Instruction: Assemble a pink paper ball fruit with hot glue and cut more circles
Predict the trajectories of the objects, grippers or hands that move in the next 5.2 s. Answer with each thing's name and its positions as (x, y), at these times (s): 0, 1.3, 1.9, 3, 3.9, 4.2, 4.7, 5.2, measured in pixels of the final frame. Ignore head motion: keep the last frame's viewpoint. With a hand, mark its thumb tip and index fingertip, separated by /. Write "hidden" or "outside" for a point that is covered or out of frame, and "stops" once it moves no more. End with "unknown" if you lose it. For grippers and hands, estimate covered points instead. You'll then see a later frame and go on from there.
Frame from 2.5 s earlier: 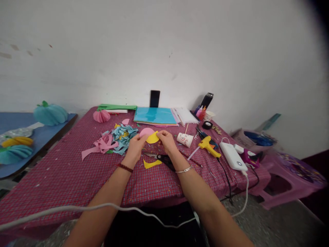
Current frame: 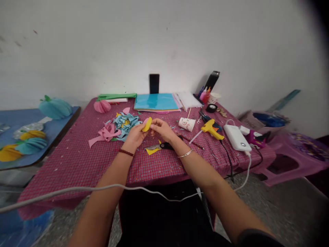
yellow paper circle: (147, 125) (147, 125) (150, 127) (151, 124) (171, 108) (159, 118) (153, 124) (153, 125)
left hand: (147, 123)/(147, 125) (144, 121)/(147, 121) (145, 122)/(146, 121) (149, 122)/(148, 124) (148, 123)/(145, 120) (145, 119)/(147, 119) (139, 118)/(152, 120) (152, 125)/(152, 123)
right hand: (149, 127)/(150, 126) (148, 130)/(151, 128) (150, 127)/(151, 122) (164, 113)/(158, 121) (173, 110)/(171, 112) (163, 116)/(164, 118) (157, 122)/(160, 124) (157, 123)/(160, 124)

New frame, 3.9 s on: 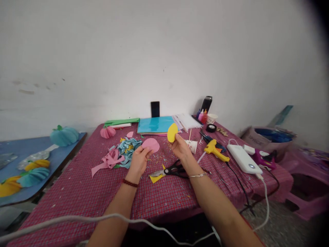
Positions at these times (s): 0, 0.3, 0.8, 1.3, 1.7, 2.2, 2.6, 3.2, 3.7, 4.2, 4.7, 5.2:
pink paper circle: (151, 145) (150, 144) hidden hidden hidden hidden hidden hidden (158, 147) (155, 146) (155, 151) (158, 149)
yellow paper circle: (172, 132) (161, 142) (156, 148) (156, 149) (155, 145) (156, 149) (166, 142) (161, 143) hidden hidden hidden hidden
left hand: (151, 147)/(148, 145) (148, 144)/(150, 144) (143, 143)/(155, 144) (155, 149)/(156, 147) (155, 147)/(154, 147) (154, 150)/(150, 152) (149, 147)/(148, 143) (151, 148)/(147, 147) (146, 141)/(145, 153) (154, 145)/(153, 149) (144, 143)/(156, 150) unknown
right hand: (175, 134)/(173, 135) (165, 140)/(166, 142) (160, 146)/(163, 148) (160, 147)/(163, 148) (158, 146)/(159, 147) (156, 150)/(158, 149) (163, 141)/(163, 140) (161, 143)/(162, 141) (160, 146)/(158, 147) (164, 139)/(160, 136) (156, 153)/(158, 152) (158, 145)/(151, 149)

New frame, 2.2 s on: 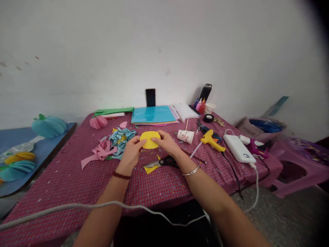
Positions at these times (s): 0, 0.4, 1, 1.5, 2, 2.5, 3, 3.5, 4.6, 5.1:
pink paper circle: hidden hidden hidden (152, 138) (149, 137) (149, 142) (152, 140) (158, 138) stops
yellow paper circle: (150, 140) (162, 132) (156, 133) hidden hidden hidden hidden hidden hidden hidden
creased pink paper circle: (123, 125) (123, 125) (123, 125) (123, 125) (123, 125) (123, 125) (123, 125) (123, 125) hidden (145, 140)
left hand: (148, 141)/(145, 142) (143, 137)/(141, 134) (145, 139)/(141, 137) (139, 131)/(138, 144) (148, 135)/(147, 139) (137, 133)/(151, 140) unknown
right hand: (151, 141)/(152, 139) (158, 131)/(159, 130) (155, 133)/(157, 131) (155, 136)/(153, 137) (159, 129)/(155, 126) (151, 143)/(153, 143) (153, 135)/(145, 140) (158, 133)/(152, 135) (158, 133)/(154, 132) (154, 134)/(152, 136)

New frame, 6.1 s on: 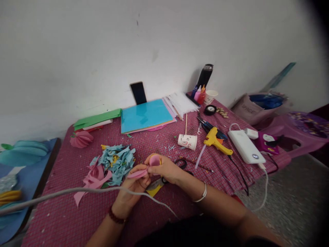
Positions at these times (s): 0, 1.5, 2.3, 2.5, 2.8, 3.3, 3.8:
pink paper circle: (155, 162) (157, 164) (155, 162) (155, 163) (156, 165) (155, 162) (146, 171)
creased pink paper circle: (138, 174) (139, 168) (125, 164) (128, 163) (130, 163) (152, 169) (145, 173)
left hand: (144, 173)/(145, 169) (141, 165)/(140, 162) (124, 159)/(124, 158) (124, 159)/(124, 159) (126, 160)/(123, 163) (150, 168)/(147, 168) (147, 168)/(143, 167)
right hand: (146, 171)/(147, 165) (156, 147)/(146, 153) (162, 142)/(146, 150) (163, 142)/(146, 149) (157, 160)/(147, 149) (156, 151)/(149, 147) (151, 155)/(148, 159)

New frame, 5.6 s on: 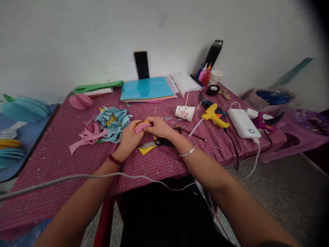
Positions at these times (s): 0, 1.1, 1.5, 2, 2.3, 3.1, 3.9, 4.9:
pink paper circle: (143, 127) (141, 124) (137, 124) (136, 127) (136, 124) hidden hidden (136, 127)
creased pink paper circle: (143, 128) (141, 124) (137, 124) (136, 127) (136, 124) (139, 133) hidden (136, 127)
left hand: (144, 130)/(143, 121) (142, 127)/(139, 134) (140, 125)/(141, 127) (134, 126)/(130, 126) (129, 119)/(135, 123) (134, 129)/(131, 127) (136, 125)/(134, 128) (138, 126)/(138, 122)
right hand: (145, 129)/(147, 128) (139, 125)/(138, 125) (137, 126)/(134, 125) (140, 126)/(142, 127) (138, 125)/(137, 124) (143, 127)/(141, 127) (140, 125)/(139, 126) (141, 126)/(142, 125)

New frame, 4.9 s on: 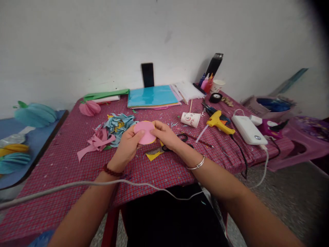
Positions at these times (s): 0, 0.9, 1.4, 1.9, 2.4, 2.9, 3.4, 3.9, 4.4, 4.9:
pink paper circle: (145, 132) hidden hidden (148, 134) (147, 134) (143, 136) (144, 132) (144, 134) (141, 139) (142, 137)
creased pink paper circle: (145, 132) (147, 135) (146, 138) (148, 135) (147, 134) (143, 136) (144, 132) (144, 134) (141, 139) (142, 137)
left hand: (147, 132)/(146, 128) (144, 131)/(144, 129) (142, 139)/(146, 127) (138, 143)/(143, 125) (147, 129)/(143, 132) (150, 132)/(148, 129) (128, 126)/(136, 132) (136, 131)/(140, 131) (142, 137)/(141, 133) (144, 136)/(143, 133)
right hand: (150, 132)/(150, 131) (153, 129)/(152, 128) (153, 130)/(152, 129) (155, 129)/(150, 128) (153, 134)/(148, 125) (147, 131)/(150, 135) (147, 129)/(146, 134) (147, 131)/(150, 137) (151, 123)/(150, 140) (145, 136)/(149, 138)

